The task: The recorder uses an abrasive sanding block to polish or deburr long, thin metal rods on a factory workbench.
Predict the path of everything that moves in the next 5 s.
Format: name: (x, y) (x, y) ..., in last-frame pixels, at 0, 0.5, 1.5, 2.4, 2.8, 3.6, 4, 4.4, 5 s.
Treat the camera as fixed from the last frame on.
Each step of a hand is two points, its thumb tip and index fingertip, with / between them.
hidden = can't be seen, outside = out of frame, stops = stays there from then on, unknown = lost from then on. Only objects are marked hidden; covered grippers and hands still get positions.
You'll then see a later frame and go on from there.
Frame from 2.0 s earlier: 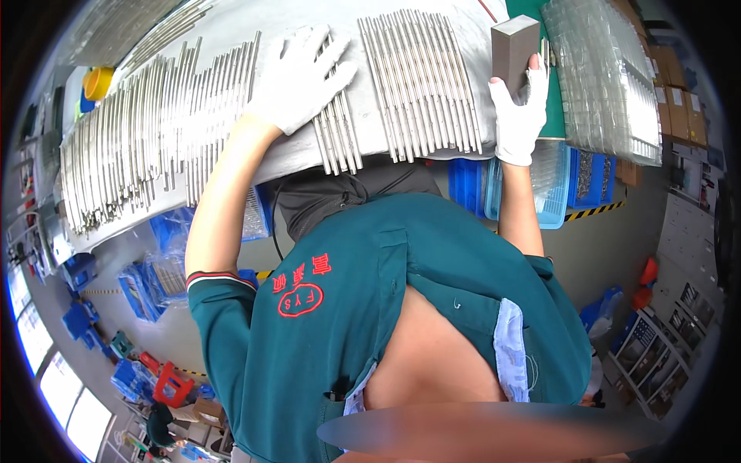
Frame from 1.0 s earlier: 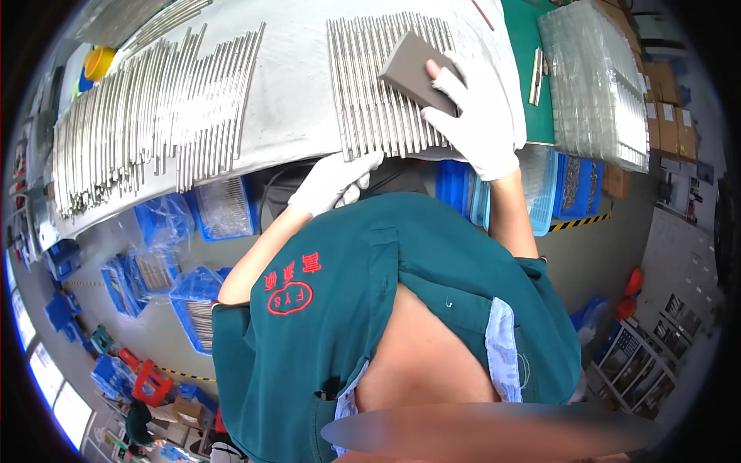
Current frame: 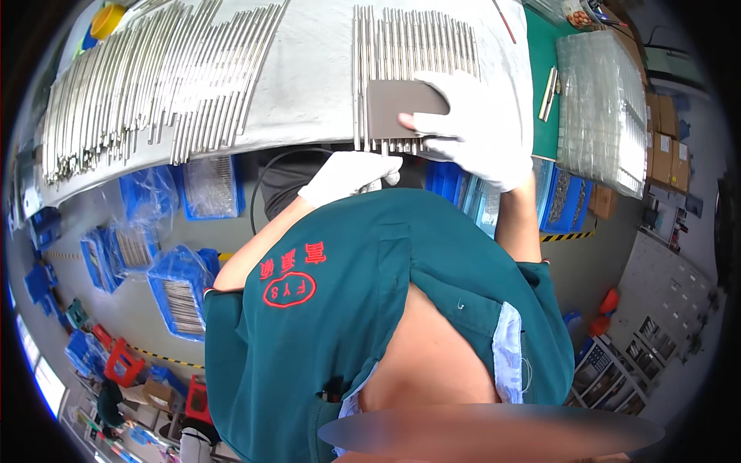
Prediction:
gray abrasive sanding block: (406, 109) (376, 117) (450, 92) (382, 118) (372, 121) (518, 51) (517, 61) (528, 67) (529, 66)
bunch of thin metal rods: (413, 76) (414, 72) (409, 79) (410, 73) (411, 73) (411, 81) (411, 81) (411, 83) (397, 85)
left hand: (394, 163)/(392, 176) (397, 159)/(393, 173) (389, 155)/(391, 173) (390, 163)/(393, 177) (400, 169)/(386, 184) (380, 169)/(390, 161) (349, 150)/(364, 140) (404, 59)/(405, 21) (387, 54)/(401, 26)
right hand: (425, 144)/(398, 121) (414, 146)/(382, 124) (462, 132)/(453, 98) (418, 150)/(387, 127) (409, 150)/(383, 126) (494, 77)/(527, 56) (492, 86)/(527, 65) (497, 85)/(539, 73) (501, 90)/(537, 75)

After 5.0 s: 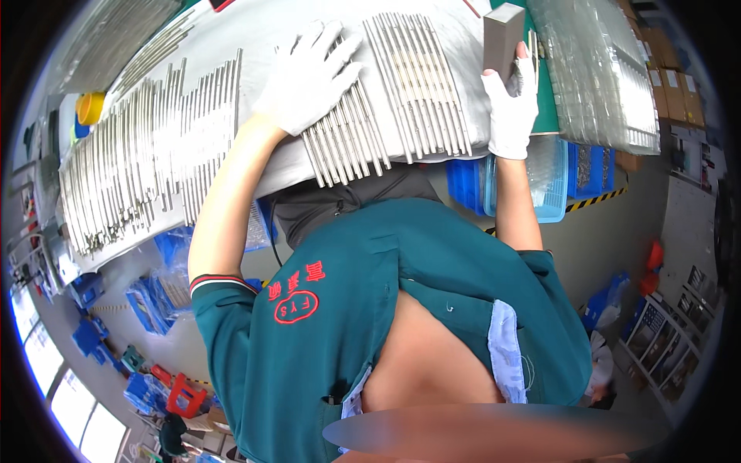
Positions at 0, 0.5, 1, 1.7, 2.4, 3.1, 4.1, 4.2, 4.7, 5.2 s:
bunch of thin metal rods: (373, 98) (383, 97) (374, 98) (354, 100) (366, 98) (390, 92) (392, 85) stops
left hand: (352, 71)/(357, 38) (400, 62)/(398, 27) (362, 69)/(364, 30) (404, 82)/(420, 52) (373, 53)/(378, 15) (357, 33)/(342, 6) (419, 175)/(431, 131) (409, 175)/(420, 129) (396, 175)/(404, 131) (396, 173)/(399, 128)

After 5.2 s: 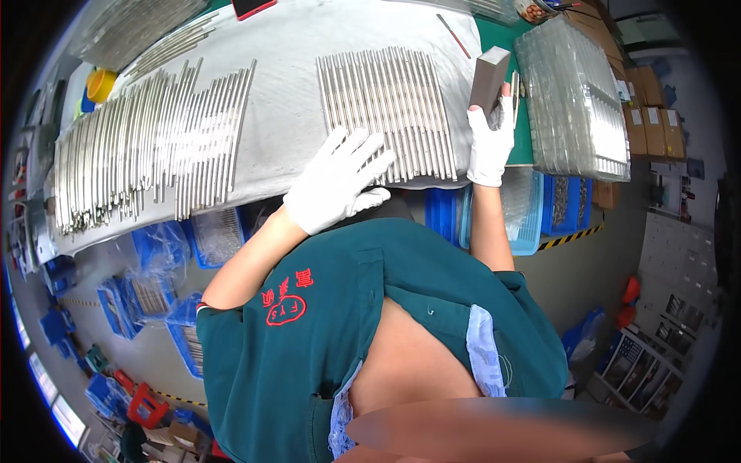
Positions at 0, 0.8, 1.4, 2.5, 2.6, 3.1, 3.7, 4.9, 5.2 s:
bunch of thin metal rods: (384, 115) (383, 115) (379, 114) (370, 113) (367, 113) (359, 115) (350, 113) (378, 116) (380, 112)
left hand: (380, 195)/(387, 153) (386, 197)/(401, 154) (390, 206)/(405, 158) (367, 203)/(375, 161) (361, 206)/(367, 158) (436, 203)/(455, 150) (389, 211)/(399, 155) (338, 172)/(321, 113) (385, 191)/(387, 126)

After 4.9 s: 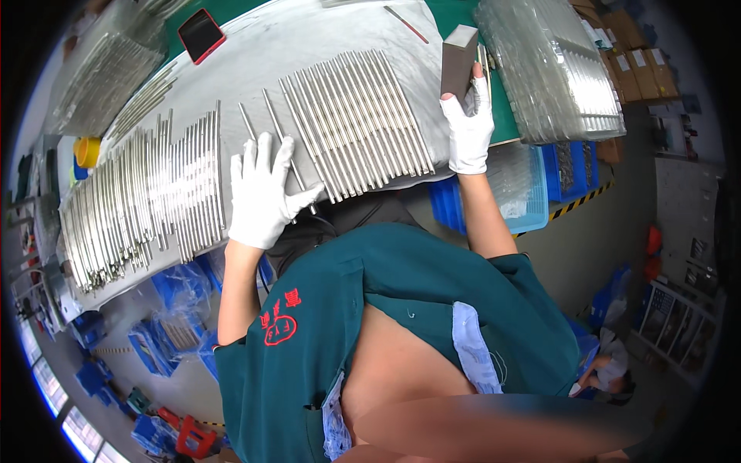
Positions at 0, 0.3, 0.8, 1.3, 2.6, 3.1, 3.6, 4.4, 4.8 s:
gray abrasive sanding block: (459, 60) (459, 59) (468, 64) (476, 65) (487, 64) stops
bunch of thin metal rods: (348, 125) (348, 121) (349, 119) (356, 118) (364, 116) (369, 116) (350, 123) (340, 123) (338, 126)
left hand: (322, 189)/(292, 136) (371, 198)/(358, 134) (405, 191)/(400, 124) (432, 179)/(431, 117) (375, 184)/(363, 122) (413, 152)/(413, 109) (377, 168)/(373, 122) (427, 191)/(424, 134) (424, 171)/(422, 139)
right hand: (436, 95)/(473, 64) (436, 93)/(473, 62) (445, 96)/(481, 68) (451, 96)/(488, 69) (481, 89)/(487, 68) stops

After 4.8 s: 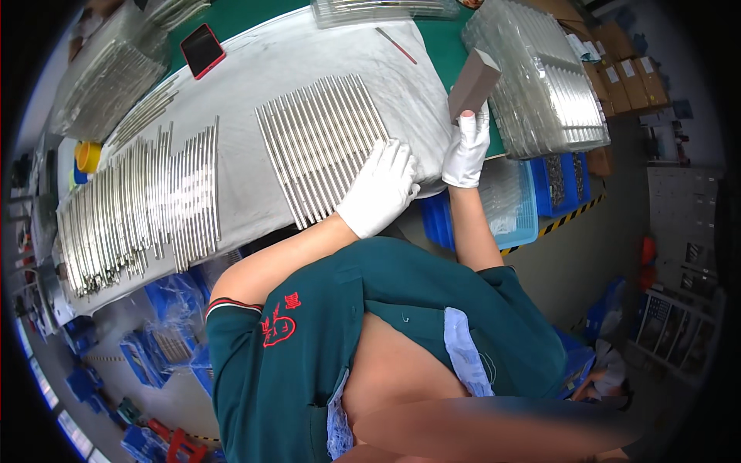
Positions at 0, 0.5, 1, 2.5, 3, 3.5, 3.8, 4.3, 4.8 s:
gray abrasive sanding block: (474, 84) (471, 83) (468, 81) (365, 81) (408, 59) (453, 58) (453, 58) (472, 64) (467, 63)
left hand: (413, 189)/(411, 158) (415, 190)/(412, 166) (418, 194)/(411, 171) (401, 197)/(400, 180) (406, 194)/(406, 175) (419, 189)/(412, 152) (412, 210)/(412, 157) (409, 197)/(405, 138) (406, 199)/(401, 140)
right hand: (467, 107)/(472, 89) (464, 106)/(471, 87) (456, 104)/(469, 84) (391, 105)/(368, 82) (417, 89)/(414, 54) (436, 83)/(463, 62) (435, 84)/(464, 62) (452, 85)/(481, 69) (447, 86)/(477, 68)

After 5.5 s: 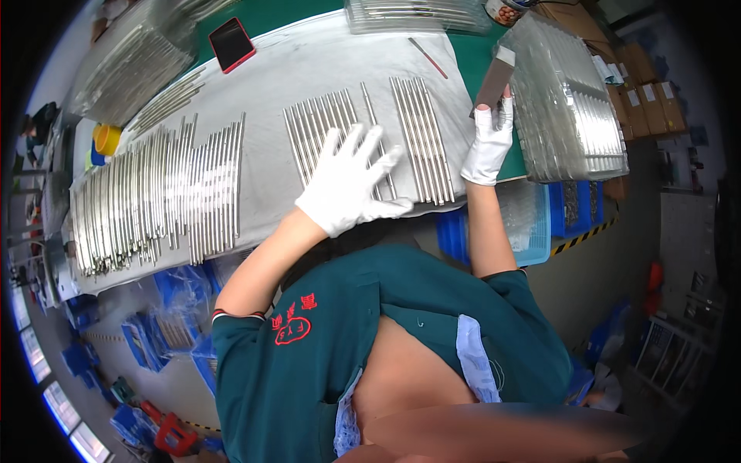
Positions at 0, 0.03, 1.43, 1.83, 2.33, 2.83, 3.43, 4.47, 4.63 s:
gray abrasive sanding block: (494, 79) (494, 79) (450, 66) stops
bunch of thin metal rods: (365, 147) (364, 147) (378, 143) (362, 148) (376, 144) (358, 150) (351, 156) stops
left hand: (400, 208)/(397, 144) (392, 208)/(387, 146) (392, 219)/(379, 162) (359, 231)/(343, 173) (388, 233)/(371, 170) (350, 242)/(330, 183) (337, 175)/(316, 131) (324, 107)/(319, 90) (324, 101)/(318, 88)
right hand: (475, 101)/(503, 84) (475, 101)/(503, 83) (401, 223)/(390, 168) (376, 238)/(351, 188) (405, 229)/(380, 181) (381, 238)/(348, 194) (359, 159)/(341, 128) (332, 107)/(331, 83) (331, 102)/(331, 77)

